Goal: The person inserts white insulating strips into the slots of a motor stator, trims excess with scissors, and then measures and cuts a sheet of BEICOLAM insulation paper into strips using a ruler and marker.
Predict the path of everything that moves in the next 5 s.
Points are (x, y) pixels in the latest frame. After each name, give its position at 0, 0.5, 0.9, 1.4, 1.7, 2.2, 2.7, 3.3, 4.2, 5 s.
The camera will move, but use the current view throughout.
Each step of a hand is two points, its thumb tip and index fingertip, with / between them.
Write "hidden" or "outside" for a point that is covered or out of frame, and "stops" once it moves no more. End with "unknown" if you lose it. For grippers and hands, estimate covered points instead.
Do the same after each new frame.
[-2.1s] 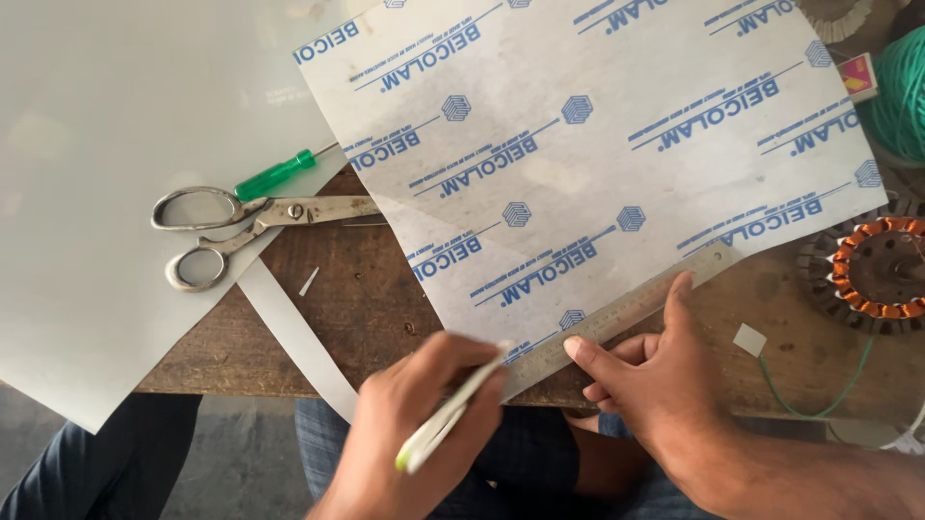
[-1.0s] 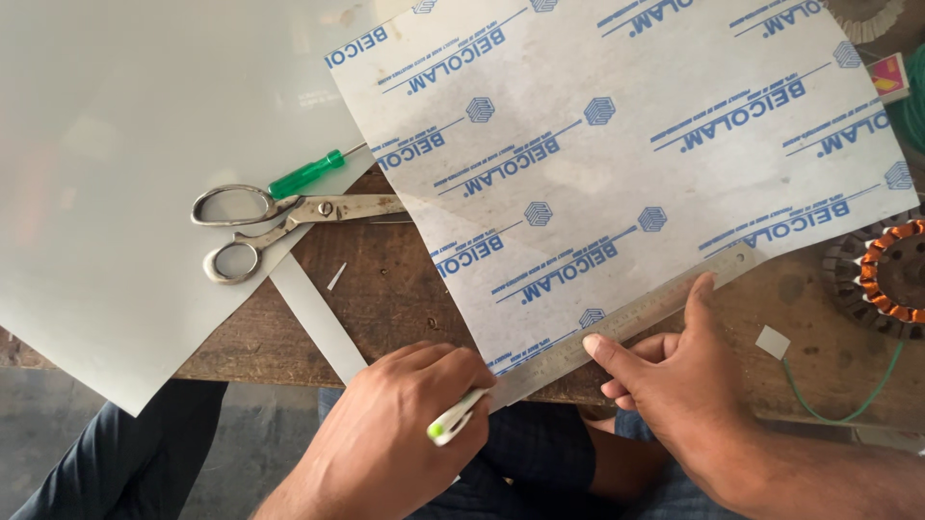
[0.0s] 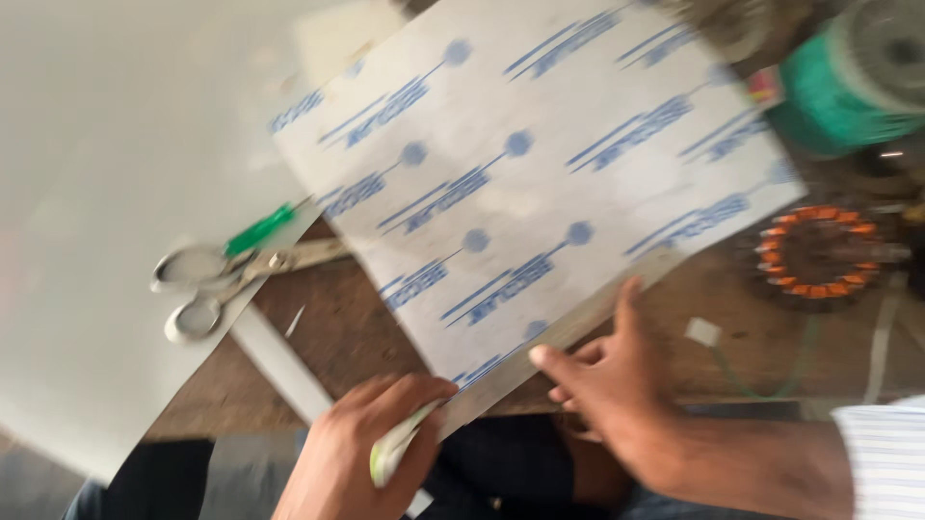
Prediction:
BEICOLAM insulation paper sheet: (528, 181) (528, 181) (528, 181) (556, 202) (564, 194) (529, 184) (499, 225) (497, 246) (490, 269) (488, 276)
steel ruler: (564, 337) (563, 418) (244, 270) (211, 256) (237, 340) stops
white pen with green tip: (408, 433) (456, 448) (203, 386) (180, 252) (212, 233) stops
metal scissors: (264, 270) (264, 270) (264, 270) (264, 270) (264, 270) (277, 297) (411, 403) (532, 499) (547, 514) outside
left hand: (430, 418)/(440, 393) (486, 502)/(506, 465) (237, 480)/(214, 424) (180, 380)/(195, 302) (165, 324)/(174, 287) (252, 465)/(237, 448) unknown
right hand: (545, 358)/(648, 294) (669, 401)/(657, 410) (537, 488)/(531, 490) (543, 449)/(528, 457) (582, 439)/(548, 433) (600, 494)/(568, 492) (625, 479)/(615, 482) (654, 509)/(636, 503) (650, 504)/(626, 497) (651, 504)/(625, 500)

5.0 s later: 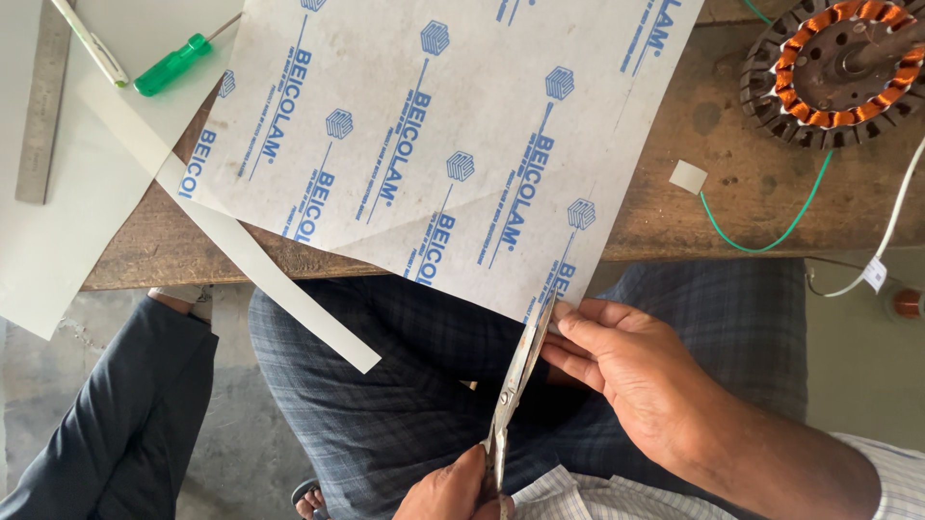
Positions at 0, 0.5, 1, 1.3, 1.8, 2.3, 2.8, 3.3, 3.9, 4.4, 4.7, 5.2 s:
BEICOLAM insulation paper sheet: (441, 130) (441, 134) (437, 146) (438, 144) (438, 150) (440, 154) (437, 159) (437, 167) (439, 171) (437, 174) stops
left hand: (503, 503)/(483, 462) (499, 500)/(491, 452) (500, 503)/(494, 449) (501, 500)/(496, 449) (500, 497)/(502, 441) (504, 498)/(504, 440) (497, 501)/(499, 447) (502, 501)/(494, 450) (493, 498)/(494, 446) (479, 486)/(478, 460) (479, 475)/(479, 449) (483, 488)/(485, 450)
right hand: (568, 317)/(546, 319) (567, 316)/(543, 321) (564, 330)/(543, 332) (560, 327)/(541, 333) (562, 340)/(540, 340) (560, 347)/(540, 349) (586, 307)/(571, 310) (582, 303)/(559, 310) (576, 310)/(556, 314) (571, 315)/(550, 323) (572, 316)/(550, 322) (567, 324)/(548, 327)

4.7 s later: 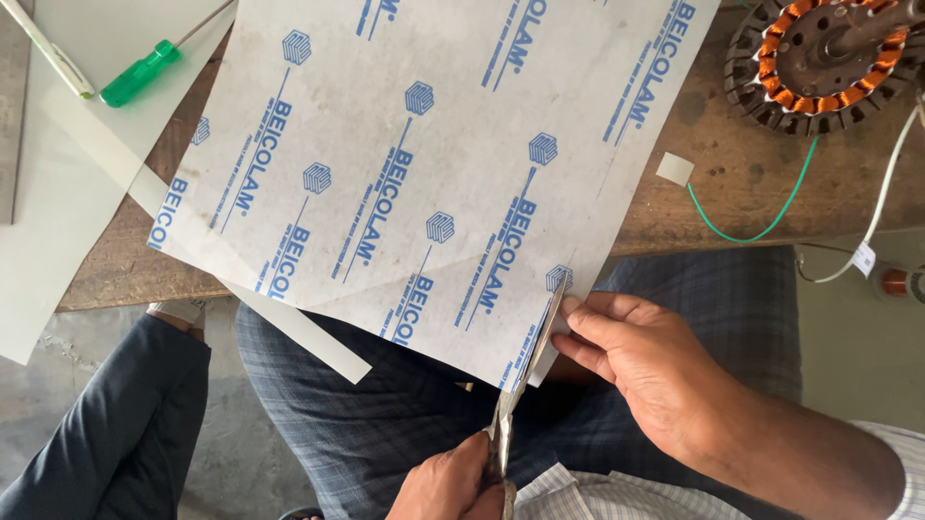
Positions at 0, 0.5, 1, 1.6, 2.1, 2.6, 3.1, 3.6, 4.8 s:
BEICOLAM insulation paper sheet: (429, 170) (427, 176) (426, 177) (419, 180) (420, 184) (418, 188) (416, 193) (415, 187) (386, 235)
metal scissors: (515, 393) (517, 390) (516, 389) (519, 385) (523, 382) (525, 382) (522, 381) (515, 374) (525, 368)
left hand: (487, 475)/(485, 449) (492, 489)/(492, 450) (497, 486)/(496, 437) (504, 482)/(504, 424) (508, 480)/(510, 429) (513, 479)/(510, 431) (509, 476)/(510, 426) (504, 463)/(469, 384) (506, 470)/(466, 391)
right hand: (574, 308)/(552, 316) (570, 317)/(550, 322) (569, 321)/(549, 324) (564, 328)/(545, 330) (561, 330)/(542, 335) (559, 337)/(542, 340) (552, 339)/(536, 345) (589, 285)/(575, 288) (583, 282)/(565, 284)

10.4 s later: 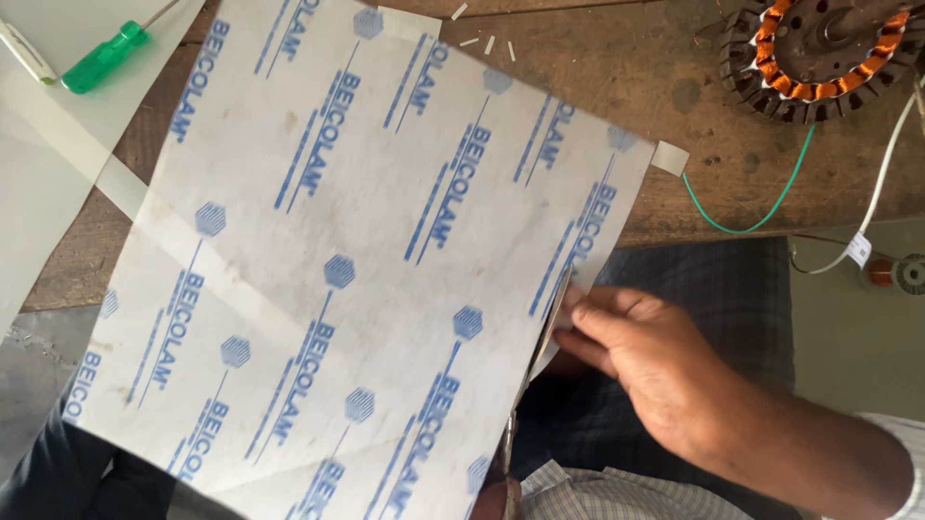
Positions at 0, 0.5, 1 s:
right hand: (574, 303)/(556, 310) (567, 315)/(547, 330) (570, 318)/(551, 331)

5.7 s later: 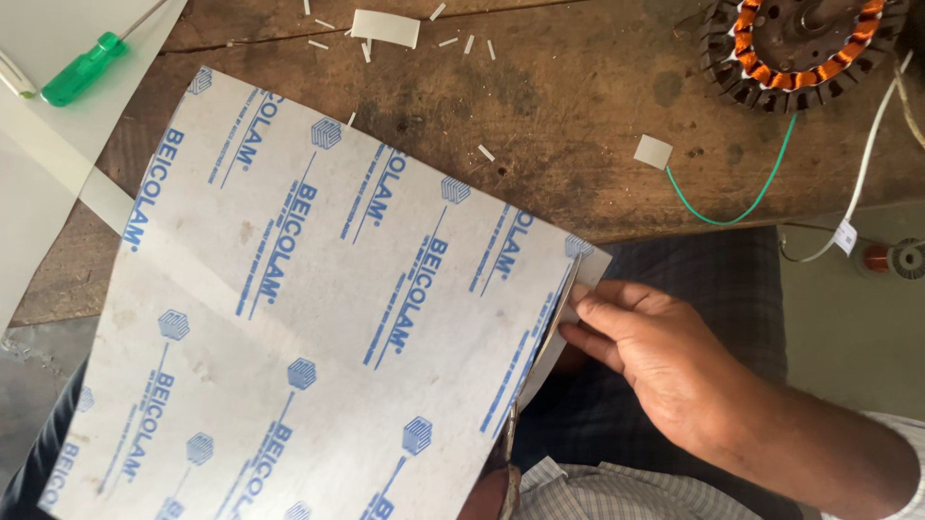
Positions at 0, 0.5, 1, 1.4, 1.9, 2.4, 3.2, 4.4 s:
BEICOLAM insulation paper sheet: (318, 339) (319, 338) (298, 319) (270, 300) (274, 280) hidden hidden hidden
metal scissors: hidden hidden (553, 317) (572, 15) (603, 48) (603, 48) (603, 48) (472, 191)
narrow BEICOLAM paper strip: hidden (559, 349) (551, 348) (552, 351) (552, 342) (600, 340) (924, 60) (848, 52)
right hand: (583, 302)/(565, 307) (586, 301)/(566, 312) (582, 305)/(568, 319) (586, 308)/(576, 320) (581, 301)/(571, 315) (686, 261)/(650, 282) outside (602, 109)/(574, 140)

